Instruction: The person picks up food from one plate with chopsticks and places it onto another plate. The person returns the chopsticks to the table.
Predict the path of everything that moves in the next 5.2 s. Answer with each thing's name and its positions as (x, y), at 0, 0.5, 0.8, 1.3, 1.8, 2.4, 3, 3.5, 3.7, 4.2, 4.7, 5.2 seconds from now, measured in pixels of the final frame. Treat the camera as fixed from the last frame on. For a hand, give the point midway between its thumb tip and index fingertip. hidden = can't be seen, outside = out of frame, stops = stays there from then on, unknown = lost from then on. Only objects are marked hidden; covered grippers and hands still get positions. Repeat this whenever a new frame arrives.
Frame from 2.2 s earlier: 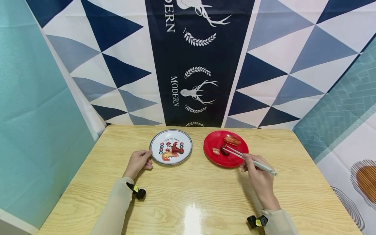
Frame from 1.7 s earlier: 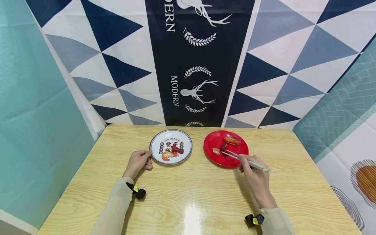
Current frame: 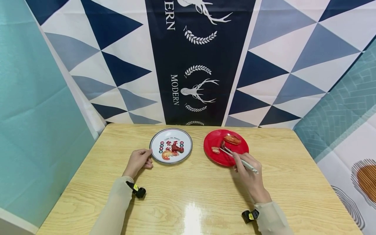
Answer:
pair of pale green chopsticks: (239, 159) (240, 160) (240, 160) (243, 160) (242, 159) (244, 156) (243, 154) (242, 153) (241, 153) (239, 153) (237, 153) (236, 152)
dark red-brown curved piece of meat: (224, 148) (224, 147) (224, 147) (226, 147) (224, 147) (224, 147) (222, 147) (221, 146) (219, 146) (218, 146) (216, 145) (214, 144)
right hand: (239, 158) (240, 159) (240, 159) (243, 158) (242, 158) (244, 155) (244, 154) (241, 153) (240, 153) (238, 153) (237, 152) (235, 151)

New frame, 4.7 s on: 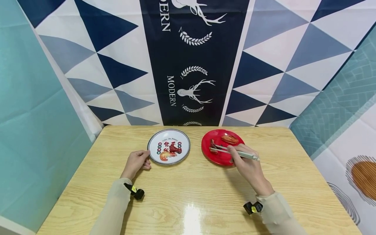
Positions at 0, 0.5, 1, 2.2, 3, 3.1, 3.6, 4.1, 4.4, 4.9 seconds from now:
pair of pale green chopsticks: (234, 152) (233, 151) (231, 151) (221, 148) (219, 148) (219, 148) (219, 149) (218, 149) stops
dark red-brown curved piece of meat: (213, 145) (211, 144) (210, 142) (198, 140) (196, 140) (196, 140) (196, 140) (195, 140) (194, 141) (193, 143)
right hand: (234, 152) (232, 151) (230, 150) (219, 148) (217, 148) (217, 147) (217, 147) (215, 148) stops

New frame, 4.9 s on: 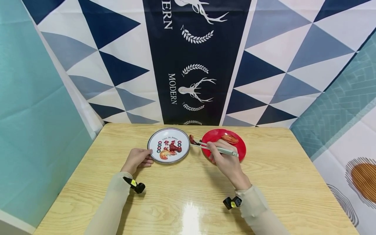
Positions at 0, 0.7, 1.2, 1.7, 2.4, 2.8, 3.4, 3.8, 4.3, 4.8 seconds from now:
pair of pale green chopsticks: (215, 149) (214, 148) (213, 149) (209, 148) (204, 147) (202, 146) (197, 146) (197, 144) (195, 146) (194, 146)
dark red-brown curved piece of meat: (192, 140) (192, 140) (191, 141) (188, 141) (186, 141) (184, 140) (180, 142) stops
right hand: (213, 147) (212, 147) (211, 147) (207, 147) (204, 144) (202, 144) (197, 143) (196, 141) (195, 144) (194, 144)

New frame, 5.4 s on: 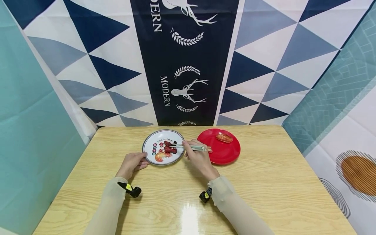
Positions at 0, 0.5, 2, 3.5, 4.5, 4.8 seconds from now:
pair of pale green chopsticks: (190, 147) (190, 146) (204, 150) (231, 152) (241, 153) (239, 154)
right hand: (188, 145) (191, 144) (206, 148) (231, 151) (240, 151) (238, 152)

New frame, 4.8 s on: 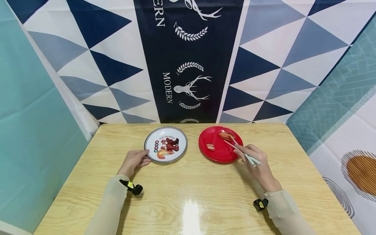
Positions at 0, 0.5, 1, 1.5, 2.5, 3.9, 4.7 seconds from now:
pair of pale green chopsticks: (243, 152) (242, 150) (241, 146) (242, 146) (246, 147) (249, 142) (248, 141)
right hand: (241, 150) (240, 149) (241, 146) (243, 146) (249, 145) (253, 137) (252, 136)

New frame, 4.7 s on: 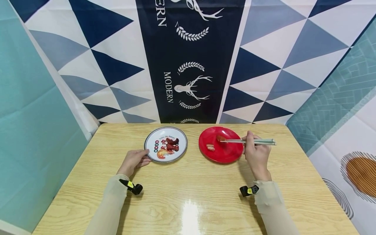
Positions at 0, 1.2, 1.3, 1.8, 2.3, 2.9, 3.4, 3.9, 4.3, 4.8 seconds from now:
pair of pale green chopsticks: (247, 141) (243, 138) (243, 138) (241, 138) (239, 137) (235, 137) (232, 136) (229, 136) (224, 137) (218, 139)
orange-brown chicken wing: (222, 139) (216, 136) (216, 136) (213, 135) (211, 135) (207, 135) (204, 134) (200, 133) (195, 135) (191, 138)
right hand: (252, 136) (247, 133) (247, 133) (246, 133) (244, 132) (240, 131) (236, 131) (233, 131) (228, 132) (221, 134)

